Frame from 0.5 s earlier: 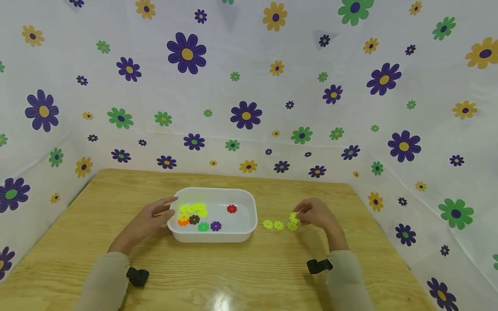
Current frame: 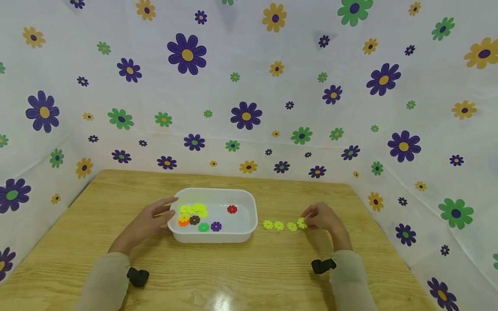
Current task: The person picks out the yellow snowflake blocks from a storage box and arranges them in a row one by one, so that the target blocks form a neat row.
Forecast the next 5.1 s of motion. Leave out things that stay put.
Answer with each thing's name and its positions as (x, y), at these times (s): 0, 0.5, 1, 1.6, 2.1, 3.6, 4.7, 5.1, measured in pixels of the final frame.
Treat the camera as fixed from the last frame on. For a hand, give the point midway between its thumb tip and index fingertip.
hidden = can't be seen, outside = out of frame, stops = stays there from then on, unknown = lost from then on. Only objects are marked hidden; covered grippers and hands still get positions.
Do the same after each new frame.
right hand: (304, 218) (302, 222) (302, 222) (300, 220) (284, 210) (215, 209) (193, 216) (189, 217)

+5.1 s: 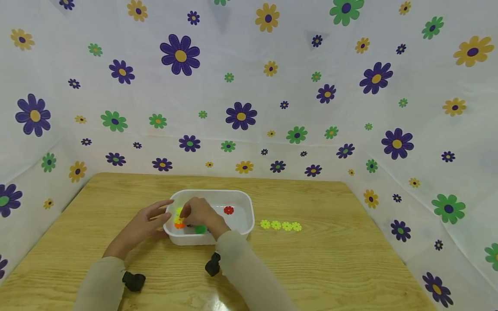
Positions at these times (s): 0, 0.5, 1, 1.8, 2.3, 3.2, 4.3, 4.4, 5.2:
yellow snowflake block: (179, 220) (177, 221) (176, 220) (185, 216) (194, 216) (219, 210) (247, 209) (250, 208) (268, 211)
right hand: (185, 219) (182, 221) (183, 221) (191, 212) (198, 211) (223, 205) (250, 203) (252, 204) (270, 206)

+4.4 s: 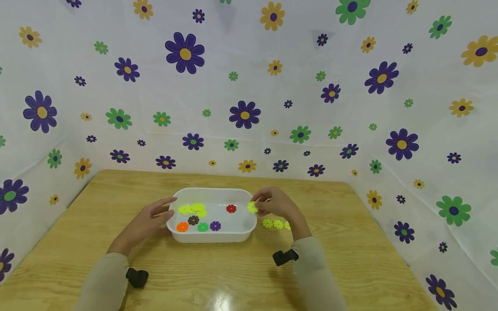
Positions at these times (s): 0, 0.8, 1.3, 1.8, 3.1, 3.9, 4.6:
yellow snowflake block: (253, 207) (270, 210) (282, 212) (291, 214) (304, 217) (309, 224) (309, 226)
right hand: (255, 203) (273, 205) (284, 207) (292, 210) (306, 213) (311, 219) (310, 222)

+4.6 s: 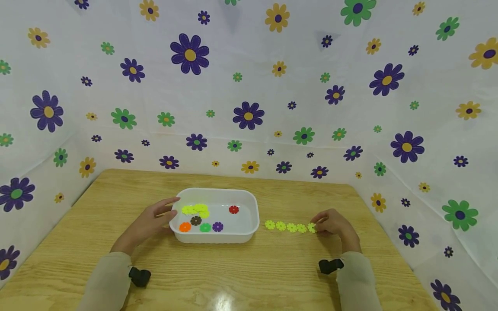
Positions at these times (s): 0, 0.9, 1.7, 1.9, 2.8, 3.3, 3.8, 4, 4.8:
right hand: (313, 224) (313, 225) (313, 222) (308, 218) (279, 209) (255, 202) (233, 203) (225, 202) (206, 206)

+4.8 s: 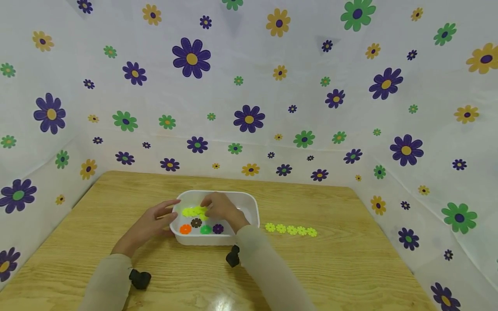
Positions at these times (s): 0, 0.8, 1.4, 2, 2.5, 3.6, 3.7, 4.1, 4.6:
yellow snowflake block: (202, 210) (202, 213) (203, 215) (206, 216) (214, 216) (246, 213) (248, 212) (260, 211) (275, 212)
right hand: (206, 208) (205, 213) (204, 214) (209, 212) (218, 210) (249, 208) (251, 207) (263, 205) (277, 207)

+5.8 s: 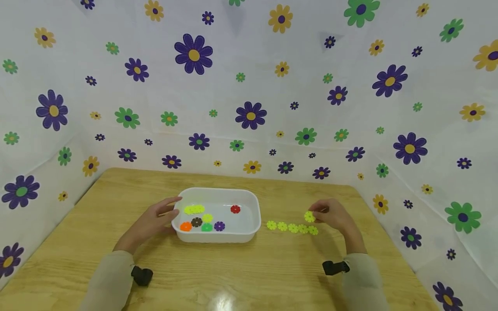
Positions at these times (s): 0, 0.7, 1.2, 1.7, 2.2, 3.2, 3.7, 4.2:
yellow snowflake block: (310, 217) (316, 220) (319, 222) (321, 226) (324, 229) stops
right hand: (311, 211) (318, 215) (320, 217) (323, 220) stops

